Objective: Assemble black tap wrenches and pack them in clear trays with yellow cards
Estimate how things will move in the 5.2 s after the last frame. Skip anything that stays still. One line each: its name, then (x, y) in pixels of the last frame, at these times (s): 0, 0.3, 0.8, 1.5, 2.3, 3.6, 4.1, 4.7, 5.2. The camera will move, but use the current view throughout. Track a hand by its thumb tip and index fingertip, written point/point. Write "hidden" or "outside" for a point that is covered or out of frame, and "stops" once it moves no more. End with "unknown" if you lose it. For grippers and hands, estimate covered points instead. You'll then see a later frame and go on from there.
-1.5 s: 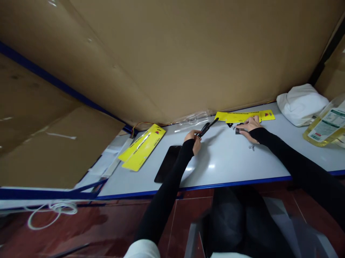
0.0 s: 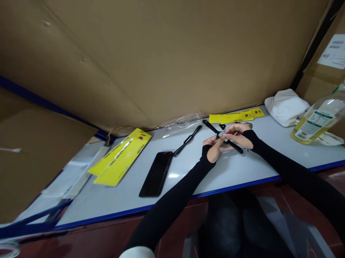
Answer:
black two-handled wrench (first): (222, 136) (221, 137) (220, 138) (215, 136) (217, 138) (217, 138) (215, 137) (219, 139) (223, 142)
small black clamp plate: hidden hidden (238, 124) (238, 124) (237, 125) (219, 137) (218, 137) (220, 137) (221, 138)
small silver thumb screw: (246, 148) (246, 148) (246, 148) (246, 148) (246, 148) hidden (242, 142) (221, 138) (226, 138)
left hand: (226, 135)/(226, 135) (223, 133)/(222, 132) (224, 134)/(221, 133) (217, 133)/(216, 131) (219, 135)/(218, 133) (220, 132)/(220, 133) (218, 131)/(217, 132) (224, 134)/(223, 135) (227, 138)/(227, 139)
right hand: (222, 135)/(227, 134) (223, 133)/(224, 134) (224, 134)/(223, 134) (245, 153)/(239, 146) (235, 126)/(239, 126) (222, 135)/(219, 134) (246, 144)/(241, 142) (222, 143)/(224, 142) (223, 146)/(226, 138)

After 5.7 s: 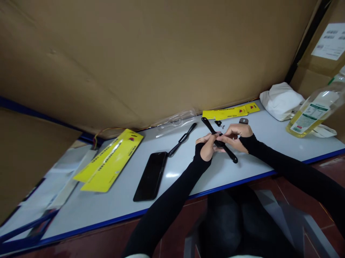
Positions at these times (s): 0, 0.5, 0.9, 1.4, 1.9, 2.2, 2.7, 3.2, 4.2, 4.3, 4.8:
right hand: (217, 141)/(229, 142) (220, 142)/(225, 138) (218, 143)/(230, 142) (218, 145)/(227, 141) (220, 142)/(233, 144) (220, 141)/(233, 143) (221, 143)/(226, 143) (222, 140)/(230, 142) (223, 142)/(224, 140) (224, 140)/(218, 135) (223, 133)/(233, 139)

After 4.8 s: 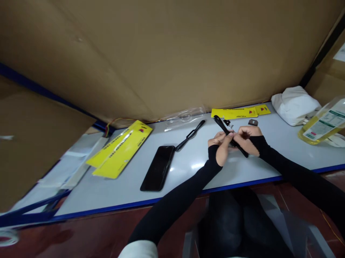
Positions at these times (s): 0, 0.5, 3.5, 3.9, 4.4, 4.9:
black two-handled wrench (first): (231, 137) (228, 137) (237, 123) (230, 134) (232, 136) (226, 136)
clear plastic blister tray: (184, 118) (184, 118) (228, 126) (229, 136) (233, 138) (226, 136)
left hand: (234, 133)/(234, 132) (230, 129)/(230, 133) (233, 122)/(228, 122) (230, 127)/(229, 125) (232, 129)/(230, 129) (224, 131)/(228, 126)
right hand: (233, 133)/(242, 140) (231, 141)/(230, 137) (235, 130)/(233, 123) (234, 135)/(230, 122) (227, 138)/(224, 130) (239, 115)/(244, 115)

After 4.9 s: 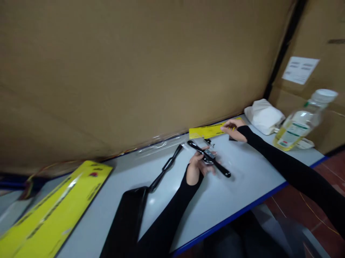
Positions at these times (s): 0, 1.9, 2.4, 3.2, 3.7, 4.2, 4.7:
black two-handled wrench (first): (209, 158) (210, 156) (207, 148) (210, 167) (211, 168) (209, 180) (208, 160)
clear plastic blister tray: (208, 161) (210, 159) (213, 159) (210, 171) (212, 169) (210, 183) (209, 162)
yellow backing card: (211, 131) (211, 131) (211, 131) (211, 131) (211, 131) (223, 122) (241, 109)
left hand: (206, 154)/(209, 145) (208, 155)/(207, 144) (209, 154)/(205, 145) (217, 177)/(219, 168) (218, 161)/(217, 158) (218, 176)/(223, 174) (208, 154)/(206, 149)

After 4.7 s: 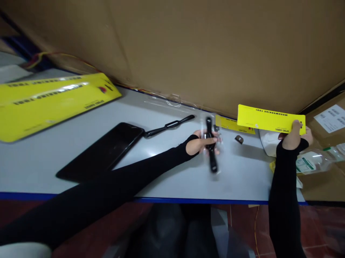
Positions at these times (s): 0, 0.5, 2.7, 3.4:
black two-handled wrench (first): (211, 144) (189, 121) hidden hidden
clear plastic blister tray: (211, 146) (188, 119) hidden (199, 126)
yellow backing card: (271, 120) (261, 126) (212, 122) (206, 130)
left hand: (217, 139)/(215, 134) (197, 115)/(186, 112) unknown
right hand: (294, 120)/(295, 125) (284, 123)/(288, 127) (235, 129)/(236, 130) (221, 150)/(220, 146)

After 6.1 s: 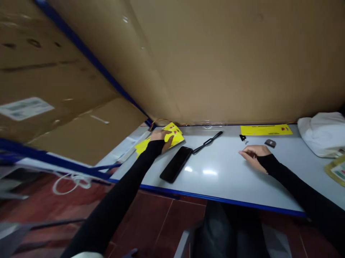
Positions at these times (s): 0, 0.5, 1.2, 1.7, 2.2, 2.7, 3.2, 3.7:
black two-handled wrench (second): (208, 142) (211, 140) (228, 153) (231, 156) (239, 145) (238, 144) (235, 144) (233, 143)
small silver metal blade (second): (270, 143) (270, 143) (269, 143) (243, 144) (230, 143) (224, 142) (222, 142) (219, 142)
yellow backing card: (158, 139) (155, 150) stops
left hand: (178, 137)/(176, 133) (211, 143)/(212, 140) (232, 150)/(225, 147) (237, 152)/(233, 151) (241, 142)/(239, 142) (239, 141)/(238, 141) (236, 140)/(229, 146) (234, 139)/(228, 144)
right hand: (240, 150)/(246, 158) (253, 140)/(255, 144) (269, 144)/(274, 142) (248, 140)/(255, 140) (241, 142)/(243, 139) (238, 142)/(239, 138) (237, 144)/(238, 142) (245, 138)/(245, 138)

